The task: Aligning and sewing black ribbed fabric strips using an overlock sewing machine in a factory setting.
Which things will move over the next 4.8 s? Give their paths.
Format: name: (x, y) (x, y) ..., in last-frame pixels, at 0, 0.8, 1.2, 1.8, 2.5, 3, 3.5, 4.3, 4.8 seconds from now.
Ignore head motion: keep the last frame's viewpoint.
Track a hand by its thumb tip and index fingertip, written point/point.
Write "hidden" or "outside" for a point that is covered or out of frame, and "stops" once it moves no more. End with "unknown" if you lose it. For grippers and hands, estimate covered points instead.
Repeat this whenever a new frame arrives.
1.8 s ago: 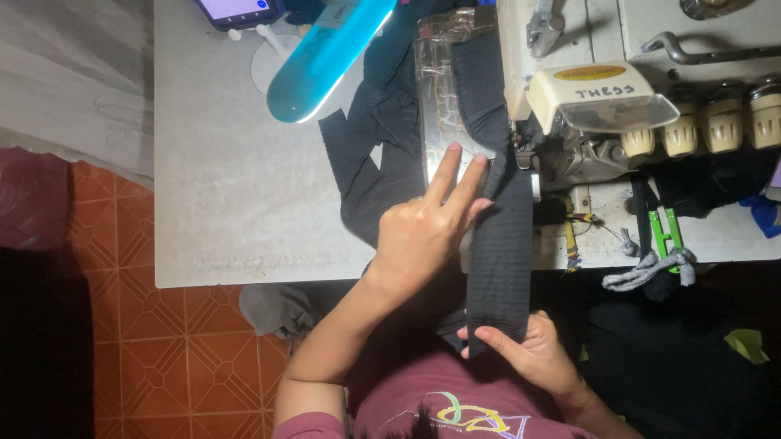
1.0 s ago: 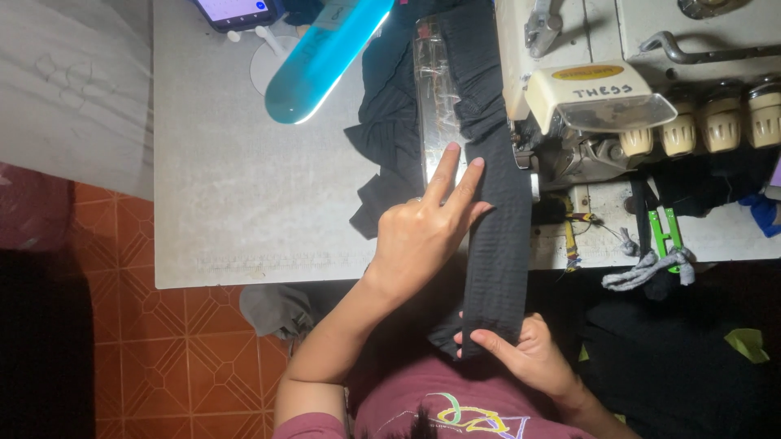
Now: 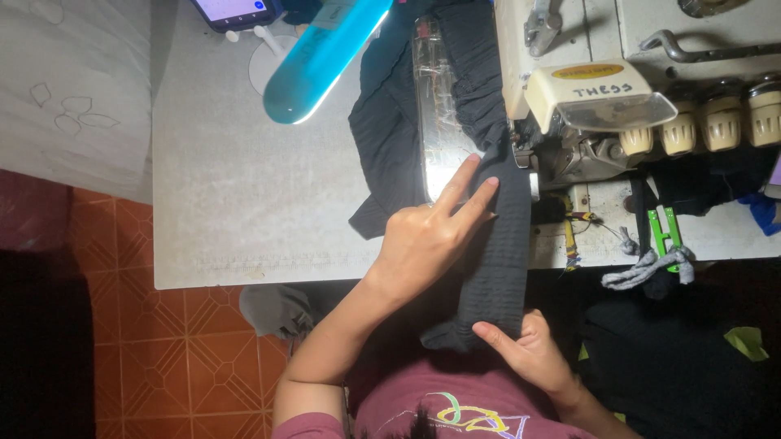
black ribbed fabric strip: (498, 226) (487, 152) (481, 137) (479, 124) (442, 112) (426, 151) (414, 164) (405, 168) (399, 172)
green thread snips: (663, 226) (663, 226) (663, 226) (663, 226) (654, 225) (650, 225) (583, 252) (467, 274) (462, 264)
left hand: (487, 210)/(491, 180) (487, 222)/(493, 196) (493, 235)/(495, 207) (501, 210)/(480, 140) (425, 154)/(410, 109) (379, 268)/(380, 258) (386, 274)/(386, 273) (406, 294)/(413, 296) (420, 307)/(425, 305)
right hand: (478, 328)/(481, 336) (490, 291)/(514, 318) (495, 255)/(487, 267) (503, 222)/(484, 239) (633, 218)/(634, 210) (664, 233)/(673, 215) (592, 256)/(581, 245) (448, 274)/(470, 230) (460, 269)/(469, 241)

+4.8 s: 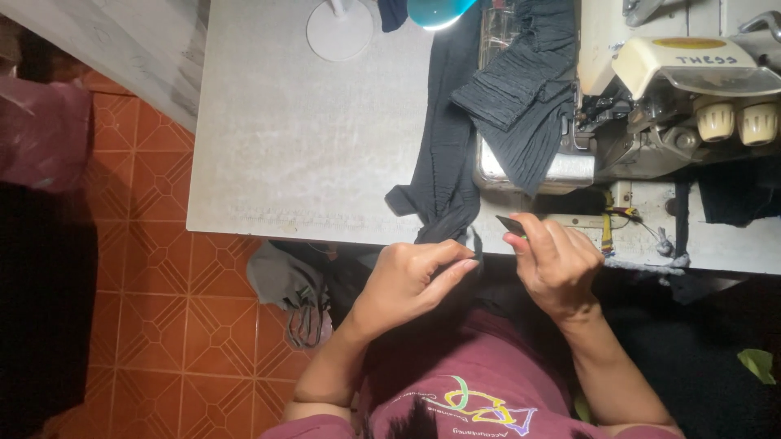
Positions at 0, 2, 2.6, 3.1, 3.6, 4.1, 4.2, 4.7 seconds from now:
black ribbed fabric strip: (470, 128) (464, 168) (460, 154) (492, 183) (462, 187) (347, 92) (339, 106) (339, 106)
black ribbed fabric strip: hidden hidden hidden (520, 318) (711, 363) (650, 338) (631, 325) (556, 257)
green thread snips: (517, 228) (723, 227) stops
left hand: (471, 264)/(474, 264) (488, 314)/(483, 308) (458, 302)/(459, 303) (512, 275)/(518, 271) (518, 241)/(497, 222) (421, 147)/(411, 110) (453, 193)/(454, 160) (553, 306)/(566, 215)
right hand: (506, 239)/(517, 214) outside (542, 198)/(553, 180) (541, 326)/(466, 284) outside (756, 308)/(745, 310) (752, 317)/(735, 326) (568, 259)/(555, 252)

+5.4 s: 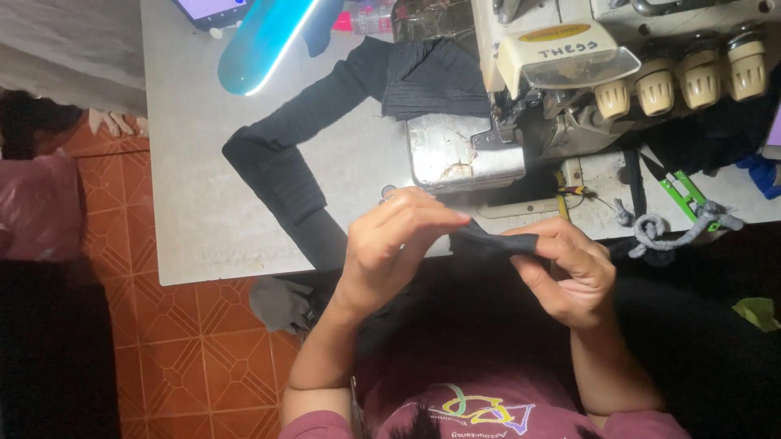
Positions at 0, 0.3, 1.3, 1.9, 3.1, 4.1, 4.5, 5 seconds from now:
black ribbed fabric strip: (491, 246) (495, 284) (471, 323) (470, 316) (491, 217) (490, 211) (497, 224) (493, 224)
left hand: (455, 230)/(465, 222) (489, 256)/(518, 225) (466, 292)/(486, 273) (472, 309)/(468, 302) (495, 129)/(479, 127) (487, 161)/(478, 102) (498, 194)/(499, 174) (496, 192)/(500, 170)
right hand: (509, 249)/(507, 248) (507, 246)/(497, 251) (461, 290)/(457, 245) (472, 293)/(460, 285) (495, 274)/(485, 260) (484, 288)/(473, 289) (487, 283)/(479, 278) (489, 297)/(523, 247)

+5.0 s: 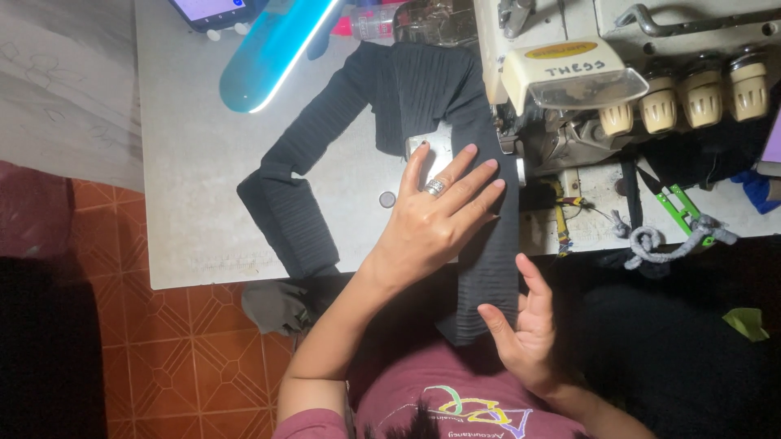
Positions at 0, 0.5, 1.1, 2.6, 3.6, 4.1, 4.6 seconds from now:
black ribbed fabric strip: (491, 238) (489, 239) (488, 238) (479, 143) (467, 119) (463, 110) (399, 116)
left hand: (495, 207)/(499, 186) (493, 210)/(498, 192) (489, 214)/(495, 197) (490, 217)/(499, 189) (487, 152)/(474, 100) (440, 94)/(415, 71) (479, 168)/(485, 112)
right hand: (485, 309)/(519, 260) (483, 308)/(504, 266) (483, 303)/(505, 261) (484, 236)/(508, 191) (492, 226)/(501, 182) (497, 250)/(495, 217) (502, 250)/(488, 237)

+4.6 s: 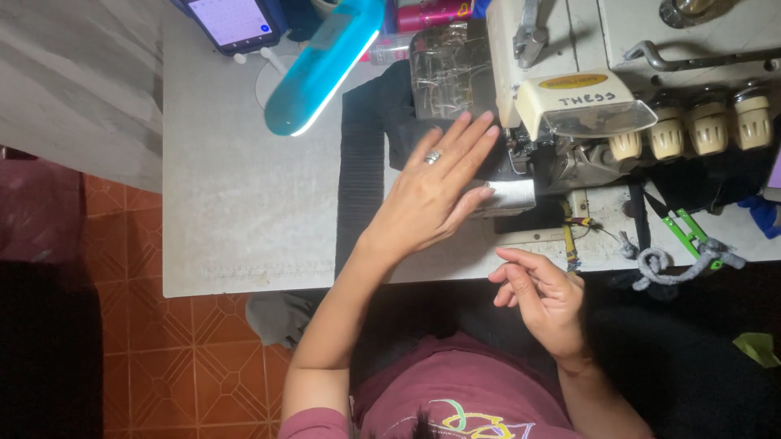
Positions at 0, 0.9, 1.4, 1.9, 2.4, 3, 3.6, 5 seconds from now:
black ribbed fabric strip: (415, 137) (446, 162) (439, 165) (446, 142) (457, 157) (498, 243) (504, 266) (499, 268)
left hand: (490, 188)/(497, 135) (505, 229)/(519, 179) (507, 230)/(518, 188) (491, 199)/(505, 173) (423, 207)/(407, 159) (500, 205)/(504, 154) (508, 215)/(496, 162) (508, 230)/(507, 186)
right hand: (511, 267)/(498, 254) (530, 217)/(537, 188) (521, 220)/(524, 187) (516, 220)/(526, 188) (520, 260)/(502, 245) (480, 291)/(465, 284) (484, 392)/(463, 385) (473, 381)/(459, 375)

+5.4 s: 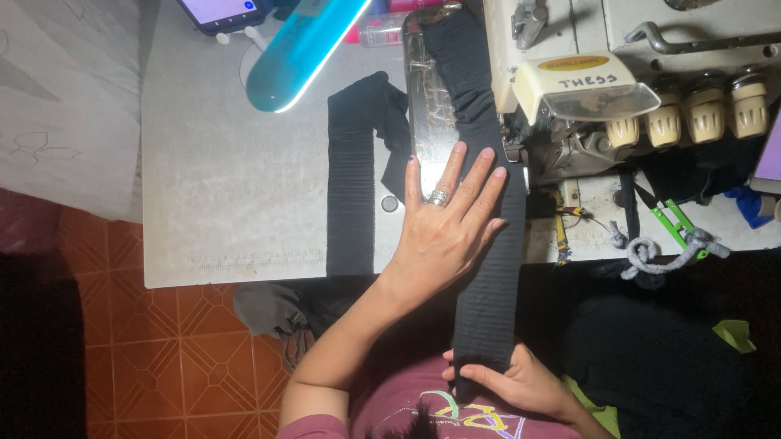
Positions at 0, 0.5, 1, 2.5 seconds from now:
black ribbed fabric strip: (492, 256) (493, 257) (492, 256) (483, 145)
left hand: (502, 217)/(503, 172) (502, 217)/(504, 172) (502, 220)/(503, 173) (504, 223)/(507, 193)
right hand: (462, 369)/(447, 358) (466, 352)/(447, 356) (476, 339)/(486, 350) (497, 268)/(513, 229)

